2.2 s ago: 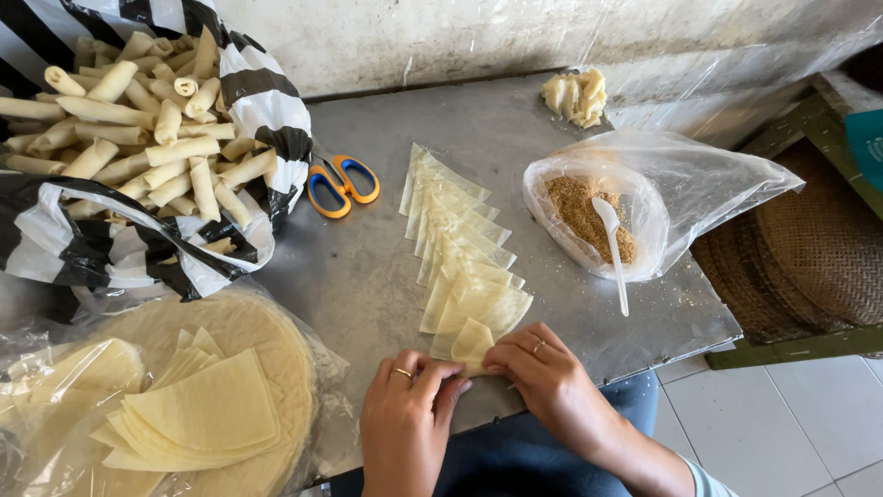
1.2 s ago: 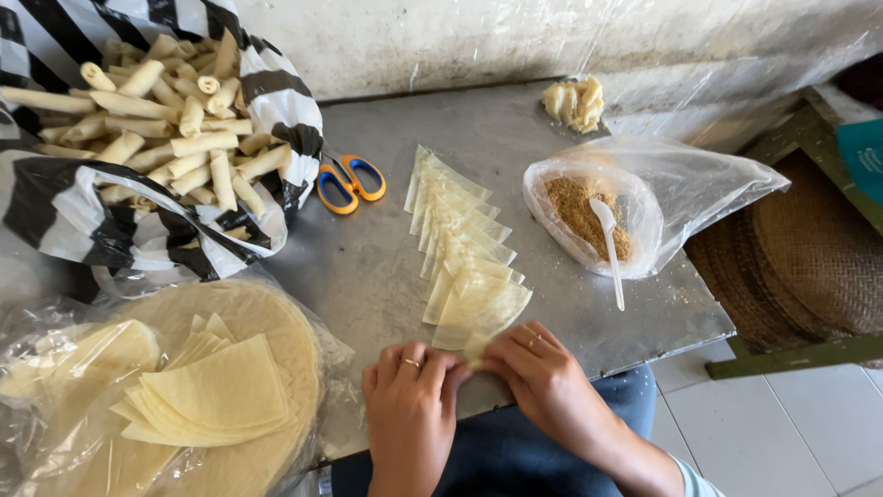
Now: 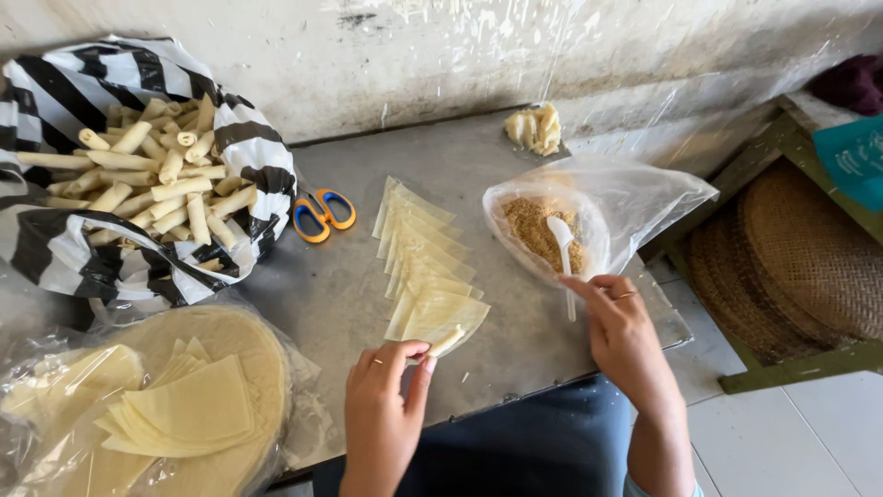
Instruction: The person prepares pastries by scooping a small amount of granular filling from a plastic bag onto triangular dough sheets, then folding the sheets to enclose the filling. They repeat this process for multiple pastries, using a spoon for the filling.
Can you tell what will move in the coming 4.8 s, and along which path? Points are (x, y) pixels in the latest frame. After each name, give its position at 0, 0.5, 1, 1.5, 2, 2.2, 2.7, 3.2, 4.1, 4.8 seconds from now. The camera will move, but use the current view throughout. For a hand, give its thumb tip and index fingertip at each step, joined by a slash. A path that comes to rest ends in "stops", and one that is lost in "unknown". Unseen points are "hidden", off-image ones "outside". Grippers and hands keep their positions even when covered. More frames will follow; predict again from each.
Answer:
white plastic spoon: (566, 260) (592, 259) (601, 259) (600, 269) (489, 333) (478, 340) (572, 250) stops
triangular pastry wrapper: (448, 316) (448, 316) (451, 329) (439, 330) (431, 331) (429, 326) (438, 323) (441, 317) (436, 354) (434, 359)
left hand: (433, 359)/(425, 346) (277, 192)/(188, 122) (416, 346)/(385, 341) (408, 345)/(390, 346) (407, 351)/(390, 330) (409, 351)/(390, 327) (416, 359)/(402, 324) (422, 351)/(425, 331) (424, 380)/(421, 371) (432, 379)/(420, 374)
right hand: (593, 310)/(564, 280) (591, 301)/(584, 282) (622, 274)/(616, 265) (647, 283)/(631, 276) (540, 345)/(524, 340) (538, 357)/(523, 354) (570, 303)/(576, 269) (472, 318)/(487, 308) (448, 389)/(443, 366) (451, 375)/(446, 363)

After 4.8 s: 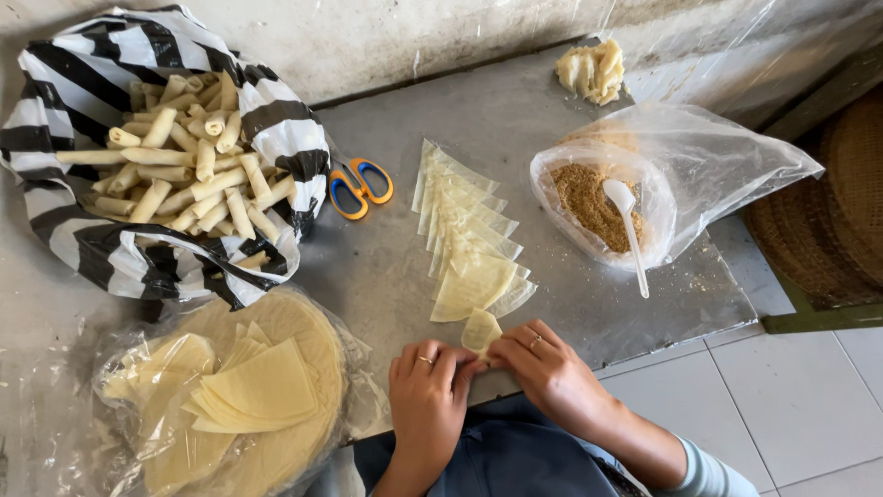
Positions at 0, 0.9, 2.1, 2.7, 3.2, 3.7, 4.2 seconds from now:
white plastic spoon: (631, 232) (631, 232) (631, 232) (665, 239) (670, 223) (674, 230) (678, 251)
triangular pastry wrapper: (481, 341) (483, 353) (462, 299) (367, 280) (276, 261) stops
triangular pastry wrapper: (473, 290) (473, 290) (473, 290) (473, 290) (474, 278) (492, 315) (495, 314)
left hand: (481, 365)/(468, 360) (477, 364)/(465, 364) (458, 314)/(449, 299) (250, 195)/(197, 154) (515, 356)/(492, 306) (481, 351)/(451, 322) (463, 334)/(446, 333)
right hand: (501, 364)/(496, 353) (495, 363)/(491, 353) (662, 293)/(645, 260) (703, 274)/(709, 267) (718, 247)/(716, 241) (731, 232)/(713, 230) (774, 260)/(732, 256)

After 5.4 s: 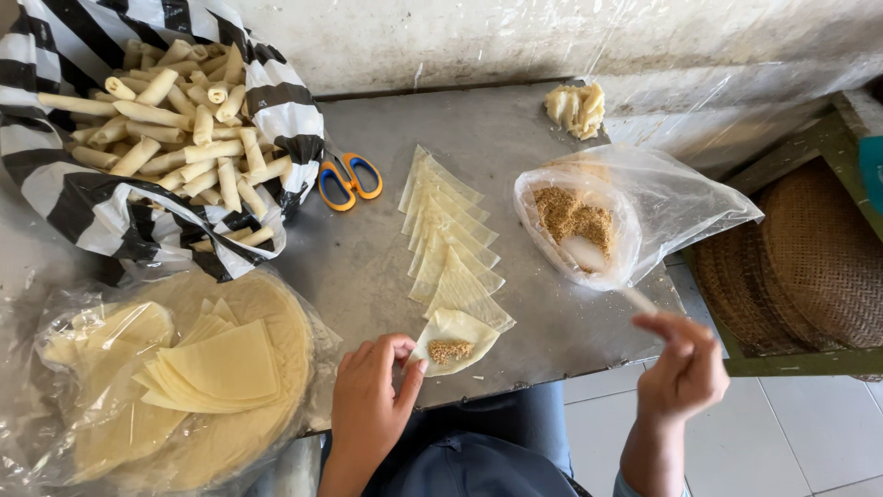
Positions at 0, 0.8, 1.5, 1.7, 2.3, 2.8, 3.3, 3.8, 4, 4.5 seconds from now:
white plastic spoon: (618, 282) (601, 263) stops
triangular pastry wrapper: (453, 342) (462, 349) (448, 336) (445, 343) (448, 344) (450, 361) (452, 371) (450, 384) stops
left hand: (423, 362)/(411, 349) (441, 391)/(424, 362) (437, 356)/(428, 347) (441, 363)/(423, 336) (431, 366)/(425, 363) (437, 379)/(429, 373) (440, 376)/(423, 376) (437, 385)/(429, 382) (435, 385)/(422, 383) (407, 356)/(395, 327)
right hand: (676, 329)/(661, 318) (492, 347)/(504, 340) (453, 365)/(455, 342) (452, 355)/(451, 327) (460, 370)/(456, 355) (462, 381)/(461, 371) (464, 375)/(467, 367) (467, 380)/(463, 374) (465, 385)/(460, 375) (491, 396)/(446, 373)

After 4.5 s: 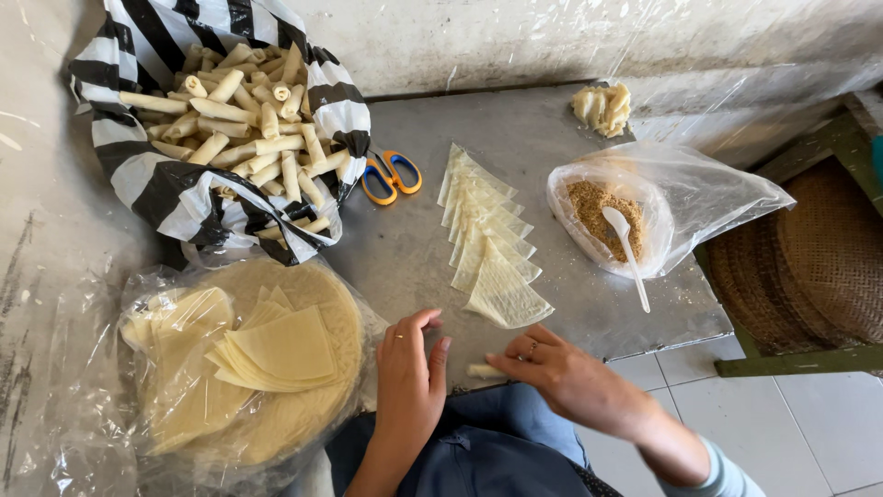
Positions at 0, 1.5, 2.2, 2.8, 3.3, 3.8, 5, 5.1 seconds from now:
white plastic spoon: (631, 255) (633, 247) (662, 242) (674, 244) (599, 302) (549, 352) (631, 246) (631, 246)
triangular pastry wrapper: (488, 370) (271, 103) stops
triangular pastry wrapper: (506, 293) (484, 306) (571, 287) (504, 330) stops
left hand: (449, 340)/(437, 312) (463, 318)/(455, 302) (554, 285)/(545, 270) (476, 331)/(470, 312) (481, 341)/(469, 310) (473, 341)/(467, 314) (489, 374)/(480, 336) (488, 374)/(482, 338)
right hand: (528, 379)/(486, 356) (631, 283)/(629, 257) (691, 245)/(676, 244) (705, 245)/(688, 246) (647, 301)/(626, 303) (593, 385)/(584, 373) (537, 339)/(551, 335) (535, 340)/(548, 334)

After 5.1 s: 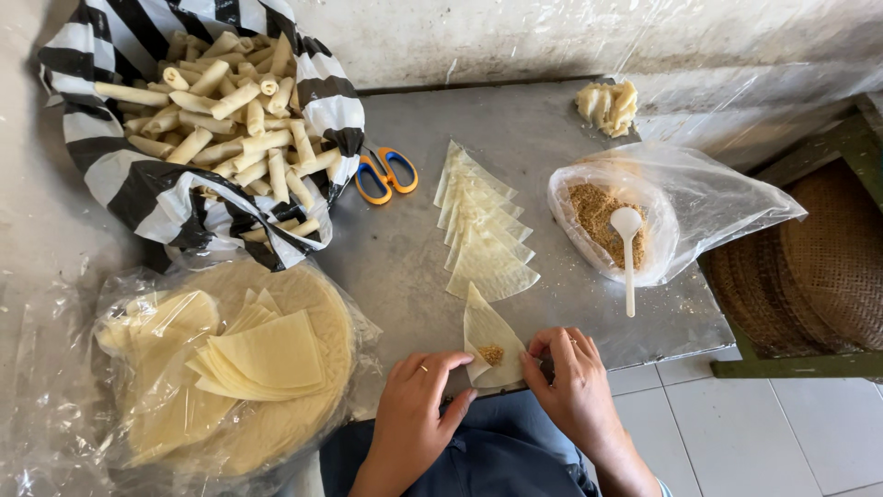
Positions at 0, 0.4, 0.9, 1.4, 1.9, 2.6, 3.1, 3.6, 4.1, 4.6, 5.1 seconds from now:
white plastic spoon: (629, 257) (629, 257) (629, 257) (629, 257) (629, 257) (629, 257) (629, 257) (629, 257) (629, 257) (641, 251) (648, 257)
triangular pastry wrapper: (490, 344) (482, 343) (478, 332) (474, 332) (474, 333) (475, 345) (473, 346) (483, 363) (471, 307) (436, 275) (206, 103)
left hand: (472, 394)/(466, 357) (469, 388)/(472, 369) (472, 373)/(467, 356) (465, 360)/(456, 356) (466, 356)/(457, 354) (468, 356)/(458, 356) (469, 367)/(458, 362) (445, 363)/(440, 348) (471, 334)/(461, 295) (433, 289)/(424, 276) (226, 123)/(198, 88)
right hand: (523, 356)/(537, 350) (510, 365)/(533, 334) (486, 379)/(486, 344) (484, 355)/(483, 340) (486, 358)/(486, 348) (488, 356)/(489, 348) (491, 370)/(486, 355) (530, 396)/(490, 356) (600, 311)/(569, 276) (636, 296)/(642, 281) (652, 284)/(664, 273)

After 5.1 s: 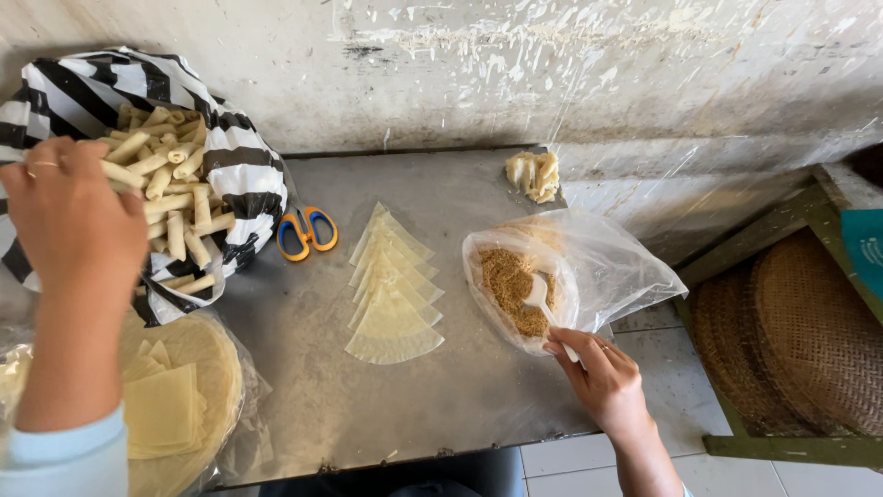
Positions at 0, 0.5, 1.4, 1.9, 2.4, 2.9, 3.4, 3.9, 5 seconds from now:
white plastic spoon: (552, 319) (564, 335) (469, 382) (452, 390) (547, 312) (532, 317) stops
triangular pastry wrapper: (393, 331) (399, 331) (399, 367) (402, 366) (395, 369) (395, 380) (379, 368) (378, 365) (389, 366)
left hand: (136, 191)/(108, 164) (413, 407)/(391, 350) (365, 395)/(347, 390) (365, 391)/(347, 385) (367, 394)/(347, 379) (358, 419)/(345, 395) (358, 427)/(354, 398) (361, 418)/(344, 385) (373, 393)/(355, 390)
right hand: (551, 346)/(562, 335) (568, 358)/(574, 349) (517, 398)/(505, 388) (502, 410)/(486, 407) (555, 357)/(551, 334) (443, 402)/(450, 383) (385, 418)/(381, 386) (385, 403)/(371, 378) (400, 385)/(404, 373)

